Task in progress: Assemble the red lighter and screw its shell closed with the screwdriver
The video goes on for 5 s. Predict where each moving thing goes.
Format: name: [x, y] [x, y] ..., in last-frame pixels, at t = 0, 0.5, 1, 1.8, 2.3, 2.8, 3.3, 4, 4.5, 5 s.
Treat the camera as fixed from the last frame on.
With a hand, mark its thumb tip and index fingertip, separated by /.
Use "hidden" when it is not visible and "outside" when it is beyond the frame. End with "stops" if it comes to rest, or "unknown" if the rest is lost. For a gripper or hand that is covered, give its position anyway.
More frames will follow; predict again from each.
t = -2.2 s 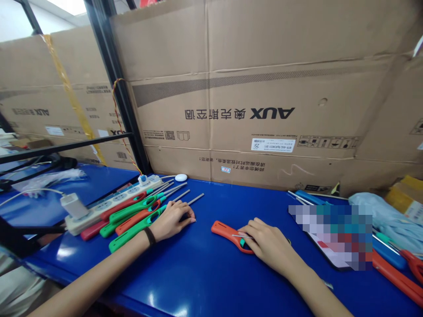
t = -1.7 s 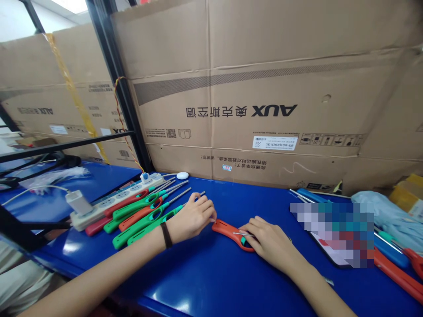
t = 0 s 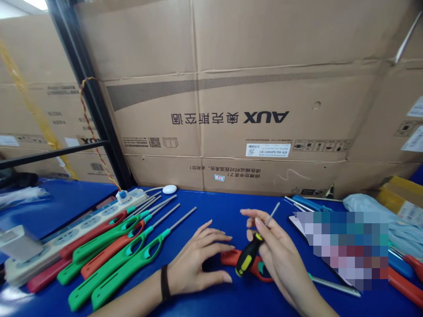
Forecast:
red long-nozzle lighter: [260, 268] [276, 269] [240, 264] [265, 301] [265, 304] [264, 302] [259, 300] [256, 297] [248, 289] [252, 291]
black and yellow screwdriver: [254, 247] [233, 254] [230, 253] [247, 237] [245, 239] [241, 242] [226, 242] [230, 248] [241, 248] [232, 248]
left hand: [234, 288]/[237, 253] [229, 276]/[228, 278] [227, 268]/[226, 262] [234, 300]/[232, 273] [234, 300]/[231, 274] [234, 301]/[231, 273] [235, 300]/[232, 274] [236, 302]/[236, 269] [234, 298]/[231, 274] [235, 301]/[232, 271]
right hand: [256, 219]/[245, 214] [248, 227]/[245, 209] [239, 255]/[227, 242] [245, 236]/[249, 221] [242, 240]/[246, 221] [237, 248]/[244, 232] [225, 224]/[227, 222] [229, 234]/[229, 232] [234, 239]/[236, 237] [245, 225]/[228, 229]

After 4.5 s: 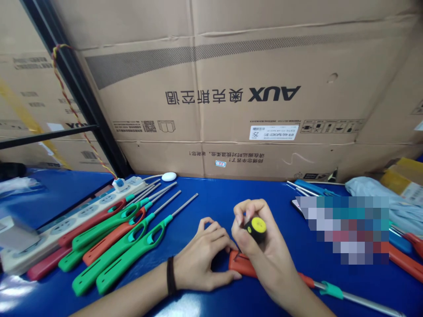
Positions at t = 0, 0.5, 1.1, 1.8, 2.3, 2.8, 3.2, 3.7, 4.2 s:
red long-nozzle lighter: [252, 269] [256, 270] [238, 266] [249, 268] [255, 268] [258, 269] [256, 269] [259, 269] [266, 271]
black and yellow screwdriver: [252, 233] [243, 233] [231, 236] [233, 244] [239, 238] [238, 235] [237, 240] [238, 238] [243, 228]
left hand: [240, 278]/[236, 255] [241, 281]/[237, 253] [238, 275]/[242, 247] [238, 274]/[236, 253] [240, 278]/[237, 250] [241, 280]/[238, 250] [239, 276]/[236, 254] [239, 276]/[234, 252] [241, 279]/[233, 256]
right hand: [245, 224]/[245, 222] [255, 209]/[236, 214] [225, 236]/[220, 235] [238, 221]/[215, 235] [242, 221]/[231, 227] [239, 219]/[235, 218] [242, 218]/[224, 227] [241, 221]/[222, 228] [253, 202]/[235, 213]

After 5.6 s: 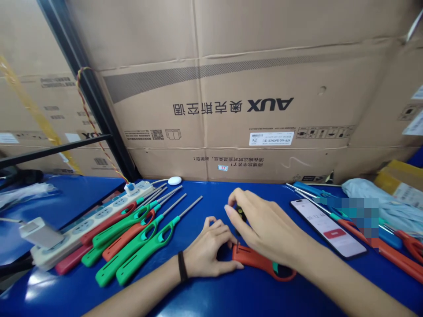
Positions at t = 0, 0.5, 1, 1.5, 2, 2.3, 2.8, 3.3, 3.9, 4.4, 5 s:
red long-nozzle lighter: [272, 266] [277, 269] [273, 273] [202, 252] [205, 231] [233, 231] [259, 231] [265, 224] [143, 223] stops
black and yellow screwdriver: [240, 214] [246, 230] [268, 238] [287, 205] [276, 210] [268, 224] [246, 222] [246, 222] [246, 222] [246, 222] [270, 230]
green long-nozzle lighter: [161, 237] [161, 237] [161, 237] [161, 237] [161, 237] [161, 237] [161, 237] [161, 237] [161, 237] [161, 237] [173, 233]
left hand: [246, 272]/[238, 249] [245, 273]/[236, 250] [240, 290]/[231, 258] [212, 275]/[207, 238] [217, 233]/[208, 241] [246, 228]/[236, 239] [266, 229]/[258, 241] [273, 221]/[266, 232] [156, 214]/[146, 226] [178, 221]/[171, 209] [189, 236]/[182, 220]
right hand: [233, 208]/[235, 212] [232, 232]/[247, 229] [255, 196]/[281, 221] [289, 195]/[292, 219] [280, 204]/[284, 230] [272, 218]/[277, 225] [273, 220]/[260, 214] [279, 216]/[263, 210] [277, 209]/[267, 215] [277, 214]/[266, 220] [266, 231]/[261, 221]

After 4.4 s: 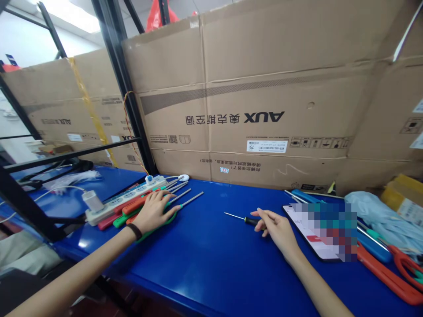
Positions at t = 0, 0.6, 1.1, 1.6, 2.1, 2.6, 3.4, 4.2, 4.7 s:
black and yellow screwdriver: [249, 221] [250, 222] [267, 204] [269, 203] [219, 176] [207, 180] [204, 180] [207, 185] [208, 187]
green long-nozzle lighter: [172, 211] [174, 215] [211, 222] [228, 200] [227, 201] [219, 203] [217, 206] [219, 203] [221, 200]
left hand: [179, 206]/[176, 198] [186, 219]/[183, 207] [219, 221]/[219, 220] [232, 209]/[231, 192] [214, 211]/[211, 203] [211, 211]/[208, 204] [211, 214]/[209, 207] unknown
right hand: [256, 209]/[250, 215] [250, 226]/[248, 217] [266, 205]/[267, 205] [268, 203]/[268, 199] [215, 171]/[223, 165] [204, 177]/[212, 172] [209, 166]/[203, 175] [290, 191]/[273, 176] unknown

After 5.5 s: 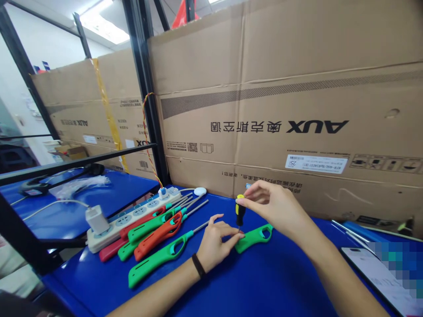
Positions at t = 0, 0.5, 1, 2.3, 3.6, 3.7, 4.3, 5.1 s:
black and yellow screwdriver: [240, 212] [245, 212] [242, 228] hidden hidden hidden hidden [238, 208]
green long-nozzle lighter: [260, 234] [262, 231] [250, 238] [247, 238] [244, 239] [251, 236] [286, 222] [279, 225]
left hand: [243, 234]/[245, 237] [251, 253]/[248, 228] [246, 249]/[248, 237] [246, 248]/[247, 238] [246, 249]/[248, 239] [245, 249]/[249, 240] [239, 240]/[247, 247] [240, 237]/[251, 235]
right hand: [237, 198]/[246, 194] [239, 200]/[243, 201] [240, 199]/[237, 198] [243, 212]/[241, 199] [234, 212]/[231, 183] [241, 202]/[243, 183] [249, 218]/[225, 186] [241, 216]/[242, 206]

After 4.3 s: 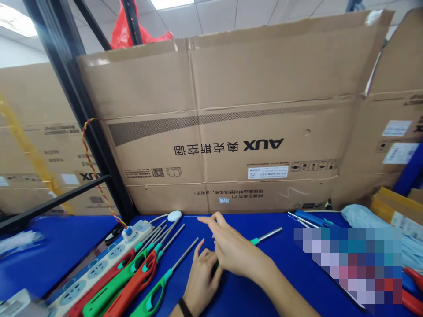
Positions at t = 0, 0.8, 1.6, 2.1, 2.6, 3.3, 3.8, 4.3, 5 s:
black and yellow screwdriver: hidden [214, 235] [225, 233] [216, 240] [231, 252] [227, 250] [226, 253] [227, 251] [234, 256]
green long-nozzle lighter: [254, 241] [248, 251] [238, 288] [250, 299] outside stops
left hand: [220, 264]/[228, 268] [220, 262]/[230, 256] [230, 265]/[230, 266] [231, 271]/[223, 267] [236, 281]/[231, 280] [234, 274]/[231, 278] [235, 276]/[230, 275] [236, 278]/[235, 277] [233, 278]/[237, 279]
right hand: [224, 246]/[198, 219] [217, 244]/[217, 232] [236, 270]/[229, 257] [239, 278]/[238, 270] [230, 271]/[229, 258] [233, 269]/[224, 257] [220, 259]/[217, 233] [222, 261]/[221, 229] [222, 260]/[226, 224]

